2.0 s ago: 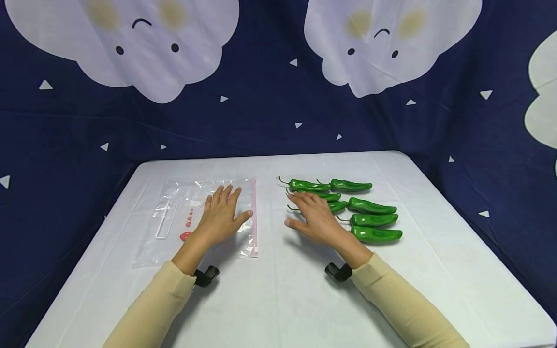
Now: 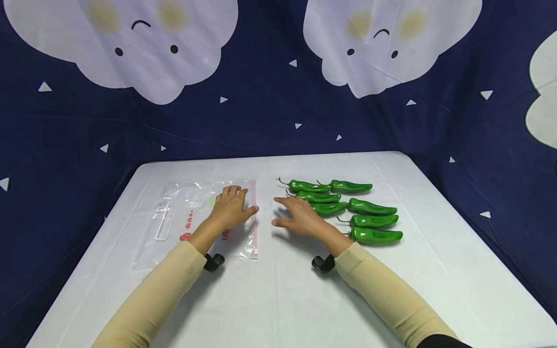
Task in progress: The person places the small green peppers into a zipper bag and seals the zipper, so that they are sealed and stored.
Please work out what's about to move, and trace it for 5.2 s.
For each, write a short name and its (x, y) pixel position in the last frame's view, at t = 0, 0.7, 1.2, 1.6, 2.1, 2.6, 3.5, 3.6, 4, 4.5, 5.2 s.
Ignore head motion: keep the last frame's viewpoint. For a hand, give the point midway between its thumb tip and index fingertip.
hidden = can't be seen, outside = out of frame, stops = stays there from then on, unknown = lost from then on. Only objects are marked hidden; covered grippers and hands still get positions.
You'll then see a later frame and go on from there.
right hand: (274, 210) (269, 209) (267, 208) (267, 207) (266, 207) (265, 208) (257, 209) (256, 210) (253, 212) (253, 213) unknown

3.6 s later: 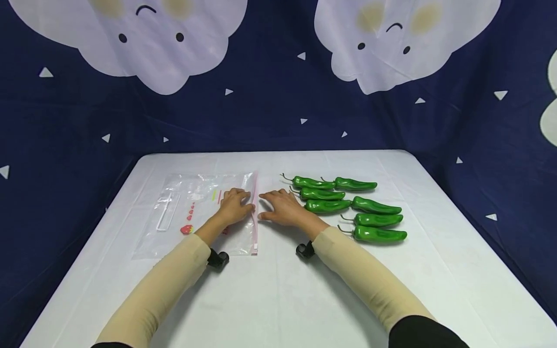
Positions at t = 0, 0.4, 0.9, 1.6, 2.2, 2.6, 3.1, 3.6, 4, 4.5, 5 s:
left hand: (252, 199) (251, 200) (251, 201) (252, 202) (251, 201) (249, 200) (247, 199) (242, 196) (240, 195) stops

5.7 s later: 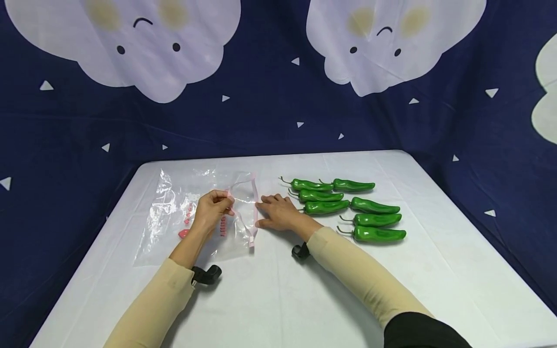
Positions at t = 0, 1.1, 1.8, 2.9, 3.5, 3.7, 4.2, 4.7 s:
clear zipper bag with pink seal: (198, 215) (196, 215) (196, 216) (195, 219) (192, 219) (191, 219) stops
left hand: (233, 199) (222, 196) (216, 197) (225, 198) (219, 195) (218, 194) (214, 192) (212, 192)

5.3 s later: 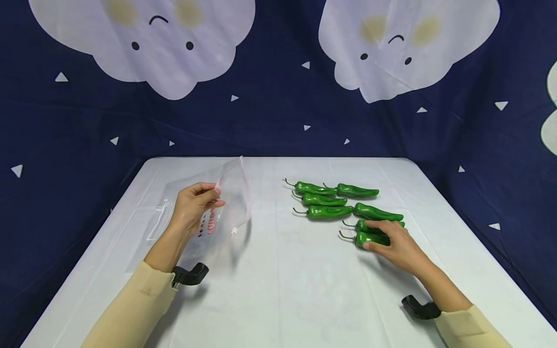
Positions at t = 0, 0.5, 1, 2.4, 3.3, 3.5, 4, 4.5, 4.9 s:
clear zipper bag with pink seal: (193, 217) (198, 217) (201, 216) (208, 216) (212, 217) stops
green pepper: (379, 241) (382, 242) (382, 243) (369, 235) (331, 202) (320, 197) (307, 189) (295, 189) (280, 191)
left hand: (220, 189) (224, 188) (226, 187) (233, 186) (235, 187) (236, 188) (238, 187) stops
right hand: (366, 234) (379, 239) (386, 242) (376, 236) (337, 202) (327, 197) (311, 188) (298, 187) (283, 189)

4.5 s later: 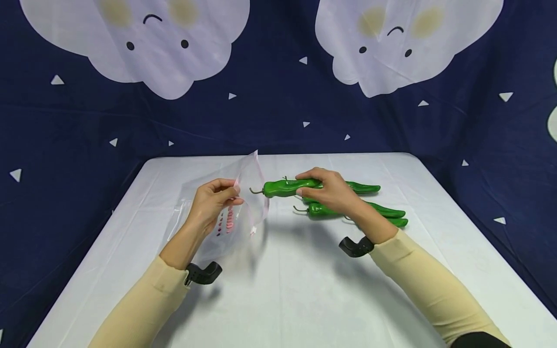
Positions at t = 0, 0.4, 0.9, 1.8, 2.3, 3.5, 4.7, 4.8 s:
clear zipper bag with pink seal: (214, 217) (214, 216) (214, 215) (215, 214) (217, 215) (222, 211) stops
green pepper: (292, 188) (277, 190) (264, 192) (252, 199) (248, 200) (240, 207) (235, 206) (235, 206)
left hand: (239, 187) (239, 186) (239, 186) (238, 184) (239, 184) (233, 182) (230, 177) (230, 177)
right hand: (297, 185) (281, 187) (270, 189) (259, 196) (253, 198) (273, 191) (341, 206) (346, 207)

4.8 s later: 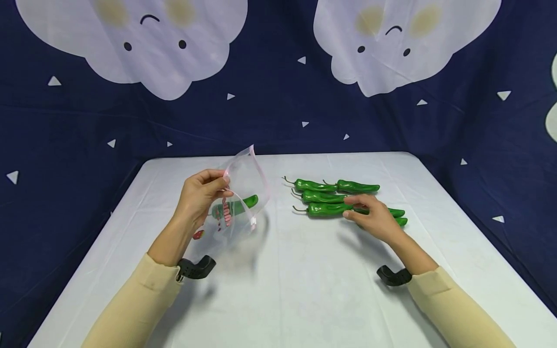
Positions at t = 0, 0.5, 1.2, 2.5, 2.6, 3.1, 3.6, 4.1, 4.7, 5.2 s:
green pepper: (386, 222) (386, 222) (382, 222) (386, 227) (386, 227) (379, 218) (364, 207) (344, 200) (314, 195) (294, 194)
right hand: (345, 207) (371, 213) (388, 217) (392, 228) (392, 228) (388, 219) (370, 208) (351, 199) (322, 193) (300, 190)

